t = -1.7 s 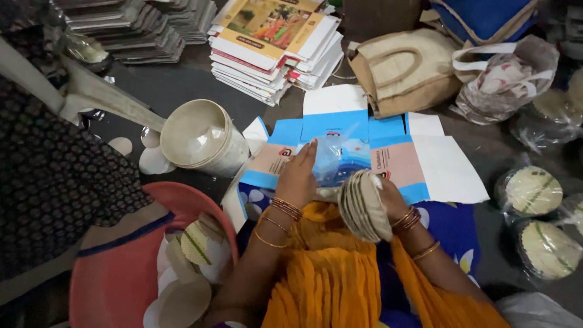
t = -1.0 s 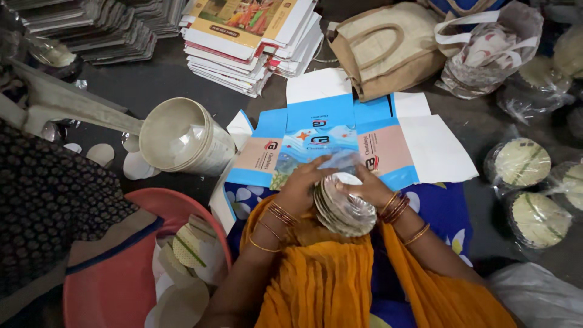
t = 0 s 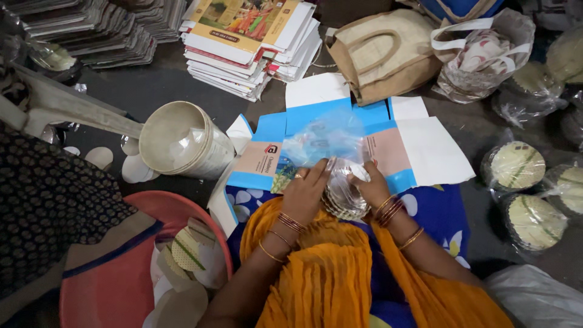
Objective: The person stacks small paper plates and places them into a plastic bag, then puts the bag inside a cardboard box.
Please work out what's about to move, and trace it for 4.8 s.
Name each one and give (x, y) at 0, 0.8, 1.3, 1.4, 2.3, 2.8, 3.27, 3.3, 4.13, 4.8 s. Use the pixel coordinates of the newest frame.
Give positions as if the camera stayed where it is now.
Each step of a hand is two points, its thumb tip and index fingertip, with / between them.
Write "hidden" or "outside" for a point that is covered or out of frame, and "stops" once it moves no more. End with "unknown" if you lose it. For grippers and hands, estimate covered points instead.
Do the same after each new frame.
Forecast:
stack of small paper plates: (345, 191) (350, 183) (338, 190) (336, 194) (316, 232) (334, 207) (323, 208) (325, 204) (346, 211) (347, 196)
clear plastic bag: (328, 148) (350, 172) (343, 180) (338, 185) (313, 230) (335, 198) (322, 201) (324, 198) (342, 198) (343, 187)
left hand: (316, 187)/(327, 167) (319, 191)/(324, 184) (322, 187)/(314, 185) (317, 176)/(308, 171) (329, 196)/(334, 169) (312, 175)/(323, 169) (303, 152)/(306, 154) (308, 159)/(308, 157) (346, 248)/(355, 238) (310, 195)/(301, 193)
right hand: (348, 175)/(359, 163) (379, 152)/(382, 150) (380, 119)/(379, 136) (373, 140)/(370, 166) (329, 257)/(332, 262) (354, 208)/(346, 218) (353, 194)/(360, 213) (358, 188)/(362, 204) (351, 194)/(343, 199) (325, 216)/(327, 209)

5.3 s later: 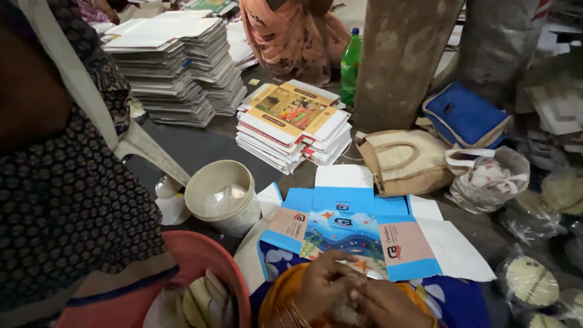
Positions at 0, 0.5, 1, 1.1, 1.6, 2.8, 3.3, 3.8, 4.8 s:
stack of small paper plates: (347, 305) (354, 280) (357, 276) (350, 268) (355, 294) (356, 273) (367, 286) (365, 278) (341, 263)
clear plastic bag: (347, 301) (355, 275) (357, 274) (350, 265) (356, 286) (357, 272) (367, 284) (365, 274) (341, 259)
left hand: (357, 286)/(355, 265) (353, 281)/(353, 268) (351, 289)/(350, 268) (352, 290)/(350, 268) (357, 287)/(351, 262) (354, 277)/(348, 262) (363, 273)/(372, 268) (370, 301)/(376, 301) (364, 278)/(363, 271)
right hand: (356, 300)/(354, 302) (364, 279)/(368, 281) (360, 284)/(360, 279) (359, 287)/(359, 280) (362, 279)/(363, 272) (365, 271)/(367, 267) (373, 266)/(362, 264) (375, 255)/(372, 265) (359, 282)/(361, 269)

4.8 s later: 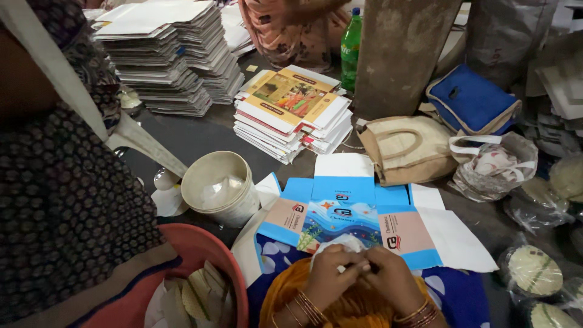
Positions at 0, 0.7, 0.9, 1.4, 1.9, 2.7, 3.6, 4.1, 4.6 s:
stack of small paper plates: (341, 253) (343, 258) (345, 259) (362, 288) (366, 283) (373, 267) (382, 274) (378, 260) (381, 259)
clear plastic bag: (341, 249) (343, 256) (346, 257) (364, 286) (365, 277) (370, 257) (381, 267) (376, 251) (378, 252)
left hand: (364, 268)/(363, 261) (343, 257)/(345, 244) (337, 259)/(339, 253) (369, 282)/(373, 276) (358, 258)/(355, 253) (359, 260)/(366, 257) (368, 263)/(368, 258) (374, 277)/(371, 268) (384, 287)/(377, 284)
right hand: (360, 271)/(361, 258) (361, 286)/(364, 278) (370, 272)/(364, 279) (374, 270)/(371, 281) (362, 272)/(362, 267) (372, 267)/(375, 261) (385, 261)/(379, 267) (380, 257)/(382, 262) (381, 248)/(383, 249)

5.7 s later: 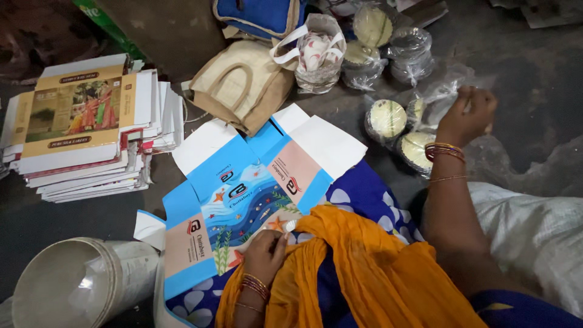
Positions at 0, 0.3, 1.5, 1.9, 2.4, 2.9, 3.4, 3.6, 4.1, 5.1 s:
stack of small paper plates: (446, 108) (413, 124) hidden hidden hidden hidden (384, 131) stops
clear plastic bag: (445, 96) (413, 121) hidden hidden hidden hidden (383, 130) stops
clear plastic bag: hidden hidden hidden hidden (81, 291) (211, 184) (243, 204) (234, 205) (244, 207) (233, 197)
left hand: (285, 236)/(280, 236) (286, 236)/(281, 237) (115, 271)/(97, 267) (100, 281)/(100, 279) (92, 281)/(88, 283) (218, 226)/(178, 198) (219, 217)/(224, 216) (236, 219)/(234, 215) (225, 234)/(214, 235) (228, 227)/(221, 211)
right hand: (463, 88)/(469, 91) (389, 132)/(392, 126) (267, 216)/(263, 208) (273, 214)/(272, 206) (275, 220)/(273, 213) (255, 192)/(247, 198) (274, 163)/(279, 153) (251, 217)/(244, 192) (278, 185)/(276, 189) (271, 191)/(259, 187)

